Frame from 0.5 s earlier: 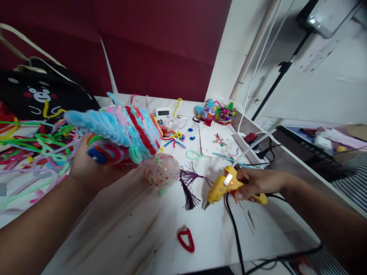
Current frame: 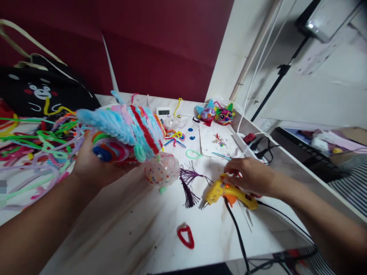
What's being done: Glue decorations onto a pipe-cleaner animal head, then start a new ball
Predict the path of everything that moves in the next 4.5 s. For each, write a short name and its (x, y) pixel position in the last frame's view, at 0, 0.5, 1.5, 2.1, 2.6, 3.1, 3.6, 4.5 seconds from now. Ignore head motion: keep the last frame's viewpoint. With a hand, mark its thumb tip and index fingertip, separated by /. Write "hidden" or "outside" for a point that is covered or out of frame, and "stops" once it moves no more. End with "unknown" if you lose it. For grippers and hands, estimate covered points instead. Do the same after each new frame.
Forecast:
multicolored pipe-cleaner animal head: (127, 135) (129, 136) (133, 141) (136, 143) (138, 144) (138, 142) (141, 146) (148, 152)
yellow hot glue gun: (227, 191) (241, 195) stops
dark purple tassel with loop: (188, 193) (187, 192) (178, 172) (168, 189) hidden hidden (170, 191) (173, 188)
left hand: (106, 124)/(124, 129) (107, 125)/(128, 129) (109, 129)/(132, 133) (116, 134)/(139, 138) (117, 134)/(142, 138) (116, 134)/(140, 137) (121, 136)/(143, 141) (137, 148)/(150, 146)
right hand: (223, 181)/(226, 181) (183, 167)/(179, 165) (181, 156)/(189, 155) (166, 160)/(165, 157) (170, 169)/(160, 159) (176, 167)/(170, 158) (173, 167)/(173, 163) (174, 170)/(168, 170)

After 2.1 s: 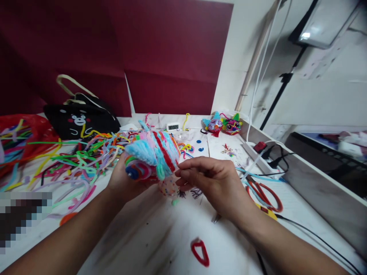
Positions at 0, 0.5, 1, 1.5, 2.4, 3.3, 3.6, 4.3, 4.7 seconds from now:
multicolored pipe-cleaner animal head: (152, 157) (153, 158) (154, 156) (156, 160) (162, 165) stops
dark purple tassel with loop: (182, 193) (173, 206) (177, 201) (184, 196) (186, 194) hidden hidden (187, 197) (185, 195)
left hand: (136, 150)/(155, 153) (137, 150)/(157, 152) (136, 150)/(155, 151) (140, 152)/(158, 155) (153, 162)/(164, 159) (153, 160)/(164, 159) (153, 158)/(164, 160) stops
right hand: (178, 172)/(178, 169) (182, 180)/(174, 171) (188, 177)/(182, 170) (185, 178)/(185, 174) (186, 180)/(181, 180) (188, 183)/(182, 183) (186, 183)/(181, 184) (186, 181)/(182, 184) (186, 183)/(178, 181)

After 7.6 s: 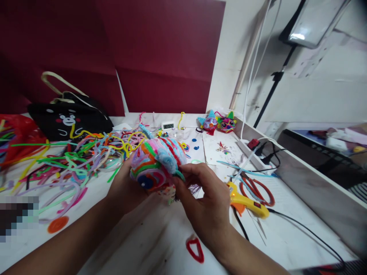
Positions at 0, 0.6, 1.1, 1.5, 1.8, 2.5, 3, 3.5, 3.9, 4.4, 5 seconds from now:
multicolored pipe-cleaner animal head: (158, 164) (157, 164) (157, 163) (157, 163) (158, 163) (156, 162) (155, 161) (155, 162) (155, 162) (155, 162) (151, 154)
dark purple tassel with loop: (177, 197) (176, 197) (175, 197) (175, 198) (177, 193) (181, 184) (185, 183) (187, 193) (190, 204) (188, 196) (184, 200)
left hand: (143, 154)/(158, 158) (144, 154)/(159, 157) (145, 156)/(159, 158) (145, 155)/(157, 156) (147, 157)/(158, 157) (145, 156)/(155, 155) (139, 154)/(153, 154) (143, 155)/(155, 155) (142, 154)/(154, 159) (140, 155)/(155, 156) (132, 149)/(151, 150)
right hand: (177, 177)/(179, 170) (177, 178)/(180, 170) (177, 177)/(179, 170) (176, 180)/(180, 170) (177, 179)/(180, 170) (186, 168)/(184, 166) (189, 165)/(189, 169) (186, 169)/(185, 166) (183, 173)/(186, 163) (186, 168)/(187, 169) (186, 187)/(188, 183)

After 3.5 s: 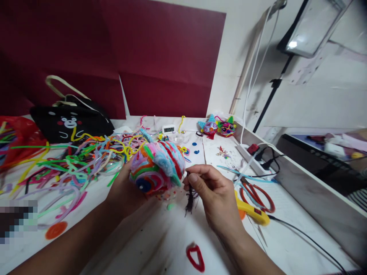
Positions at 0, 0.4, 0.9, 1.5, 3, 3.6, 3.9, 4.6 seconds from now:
multicolored pipe-cleaner animal head: (157, 167) (157, 167) (157, 167) (153, 159) (152, 153) stops
yellow hot glue gun: (244, 208) (244, 208) (244, 208) (244, 208) (244, 208) (244, 208) (229, 205) (226, 200)
dark purple tassel with loop: (190, 199) (193, 212) (190, 203) (186, 207) (189, 225) stops
left hand: (146, 160)/(157, 160) (145, 159)/(156, 163) (141, 160)/(157, 160) (134, 154)/(153, 154) (129, 147)/(152, 146) (130, 147)/(151, 147) (132, 147)/(154, 149) (133, 149)/(155, 149)
right hand: (188, 175)/(187, 172) (186, 180)/(189, 169) (189, 175)/(189, 175) (188, 193)/(190, 189) (197, 206)/(200, 204) (229, 197)/(231, 204) (247, 217)/(246, 204) (250, 216)/(242, 200)

